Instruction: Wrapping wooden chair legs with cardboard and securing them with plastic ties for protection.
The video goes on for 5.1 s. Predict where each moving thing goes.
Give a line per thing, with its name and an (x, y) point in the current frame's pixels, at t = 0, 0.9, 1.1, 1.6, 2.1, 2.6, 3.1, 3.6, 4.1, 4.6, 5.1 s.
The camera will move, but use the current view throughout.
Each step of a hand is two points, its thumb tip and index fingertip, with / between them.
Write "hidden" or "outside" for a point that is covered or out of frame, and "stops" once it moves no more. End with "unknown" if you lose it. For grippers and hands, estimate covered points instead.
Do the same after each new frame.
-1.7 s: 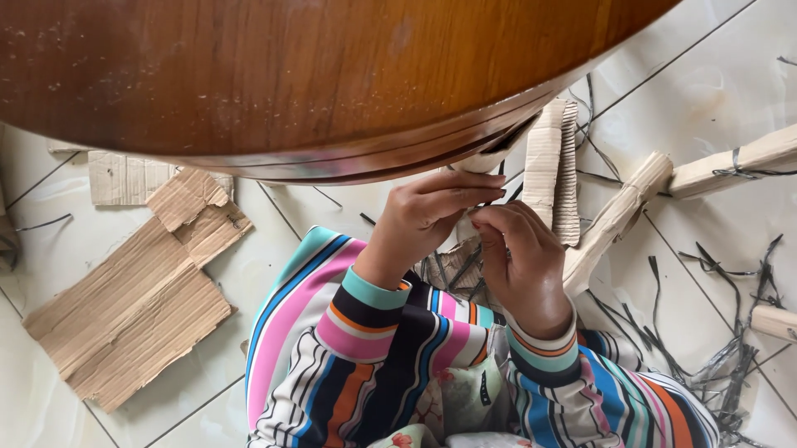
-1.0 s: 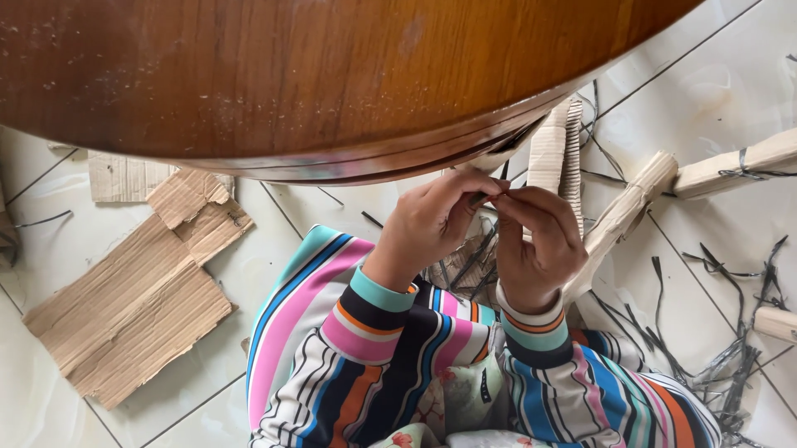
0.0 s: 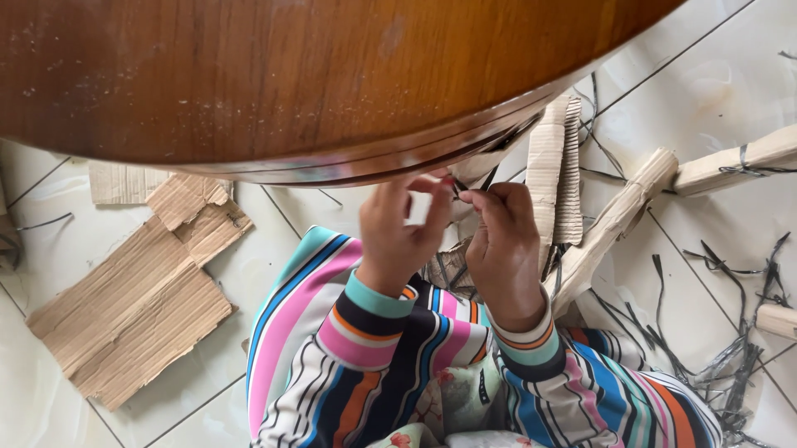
black plastic tie: (461, 193) (452, 192) (456, 199) (475, 194) (480, 188) (483, 183) (494, 190) (496, 186) (492, 185) stops
left hand: (440, 184)/(430, 176) (443, 189)/(462, 183) (437, 196)/(457, 198) (462, 183)/(478, 187) (474, 185)/(477, 194) (453, 187)/(454, 201) (487, 200)/(487, 202) (481, 190)/(494, 181) (483, 194)/(500, 184) stops
right hand: (486, 195)/(464, 193) (477, 191)/(454, 197) (484, 194)/(462, 206) (479, 207)/(472, 229) (483, 196)/(484, 197) (516, 167)/(520, 181) (503, 177)/(513, 189) (495, 183)/(509, 192) (487, 194)/(498, 194) (491, 202)/(498, 196) (505, 190)/(502, 185)

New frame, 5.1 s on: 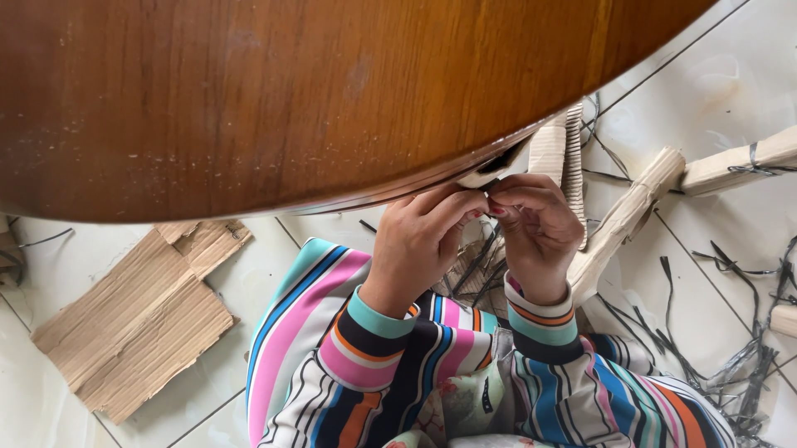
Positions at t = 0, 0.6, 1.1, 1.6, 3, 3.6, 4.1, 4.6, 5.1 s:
black plastic tie: (488, 190) (486, 192) (485, 191) (480, 191) (474, 198) stops
left hand: (477, 205)/(495, 200) (474, 202)/(485, 205) (453, 204)/(484, 203) (455, 200)/(483, 204) (468, 201)/(465, 202) (464, 207)/(461, 192) (454, 198)/(450, 182) (459, 204)/(454, 185) (459, 207)/(452, 188)
right hand: (498, 199)/(495, 194) (489, 202)/(486, 201) (479, 202)/(479, 197) (478, 198)/(480, 202) (473, 201)/(475, 211) (472, 208)/(473, 216) (465, 210)/(464, 214) stops

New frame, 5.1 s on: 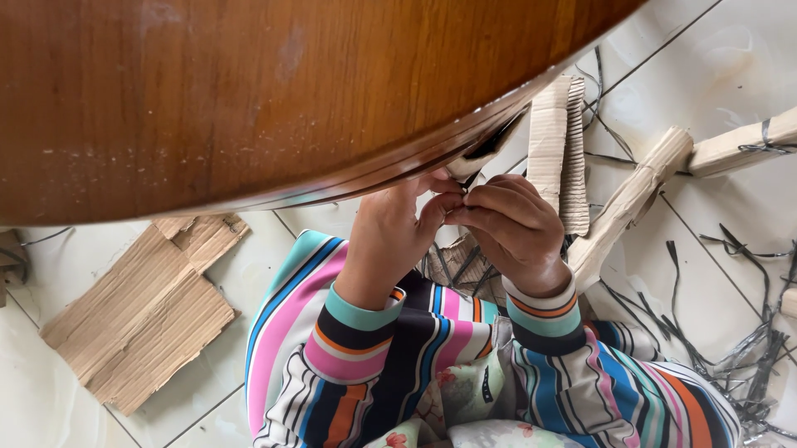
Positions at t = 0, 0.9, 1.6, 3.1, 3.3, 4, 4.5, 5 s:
left hand: (453, 197)/(443, 178) (459, 204)/(446, 180) (457, 200)/(442, 177) (452, 200)/(437, 183) (452, 201)/(433, 180) (450, 196)/(456, 194) stops
right hand: (455, 205)/(457, 211) (468, 193)/(471, 199) (468, 188)/(466, 184) (468, 189)/(470, 194) (466, 190)/(466, 194) (466, 193)/(482, 206) (474, 185)/(503, 194) (473, 184)/(502, 193)

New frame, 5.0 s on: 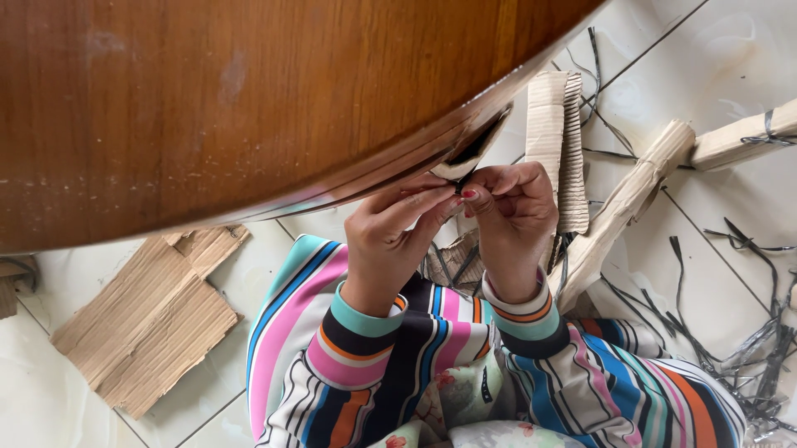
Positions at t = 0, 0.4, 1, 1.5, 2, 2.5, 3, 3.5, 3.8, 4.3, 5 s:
black plastic tie: (458, 187) (458, 187) (454, 176) (470, 200) stops
left hand: (451, 195)/(452, 191) (454, 199)/(451, 197) (437, 196)/(432, 195) (446, 239)/(425, 203) (461, 298)/(458, 274) (469, 292)/(464, 267) (470, 284)/(465, 262) (465, 284)/(468, 257) (457, 274)/(464, 246) (480, 289)/(481, 248) (486, 310)/(481, 297)
right hand: (468, 183)/(497, 192) (472, 186)/(492, 186) (477, 169)/(490, 188) (513, 257)/(523, 255) (537, 333)/(544, 318) (528, 297)/(539, 296) (504, 273)/(515, 252) (477, 249)/(482, 234) (479, 244)/(484, 243) (511, 237)/(516, 235) (501, 258)/(502, 250)

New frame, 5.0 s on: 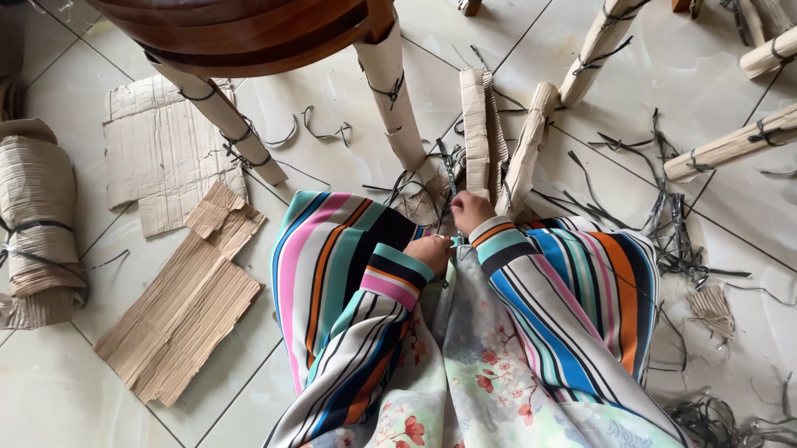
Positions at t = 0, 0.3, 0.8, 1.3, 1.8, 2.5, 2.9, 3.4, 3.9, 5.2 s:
black plastic tie: hidden hidden hidden (450, 180) (444, 182) (440, 196) (440, 192) (427, 180) (426, 170) (419, 161)
left hand: (454, 251)/(450, 250) (454, 248)/(443, 247) (448, 250)/(443, 255) (444, 248)/(445, 252) (440, 251)/(442, 252) (434, 216)/(437, 203) (440, 209)/(439, 197) (427, 196)/(433, 193) (405, 190)/(411, 192) (387, 168)/(393, 166)
right hand: (453, 209)/(453, 206) (440, 232)/(439, 210) (433, 225)/(447, 221) (437, 216)/(442, 218) (440, 221)/(444, 213) (446, 197)/(447, 188) (447, 194)/(453, 186) (430, 190)/(426, 180) (445, 166)/(449, 172) (452, 165)/(452, 169)

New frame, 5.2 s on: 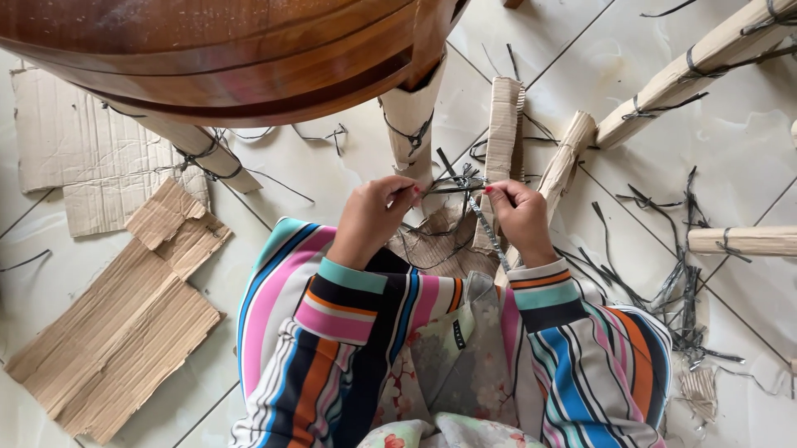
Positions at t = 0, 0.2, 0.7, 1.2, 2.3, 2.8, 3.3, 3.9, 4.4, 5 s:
black plastic tie: (455, 189) (461, 162) (464, 159) (455, 164) (444, 165) (449, 183) (455, 187) (479, 147) (432, 159) (413, 198)
left hand: (414, 195)/(420, 189) (412, 209)/(408, 197) (423, 180)/(408, 182) (415, 178)/(408, 176) (425, 189)/(405, 182) (436, 213)/(425, 209) (436, 194)/(438, 195) (375, 196)/(373, 199) (390, 171)/(389, 155) (387, 200)/(387, 206)
right hand: (487, 188)/(485, 191) (510, 175)/(505, 178) (517, 174)/(510, 177) (502, 177)/(496, 178) (482, 187)/(477, 191) (472, 193)/(468, 196) (478, 188)/(475, 191) (525, 169)/(521, 168) (441, 161)/(439, 160) (432, 194)/(431, 183)

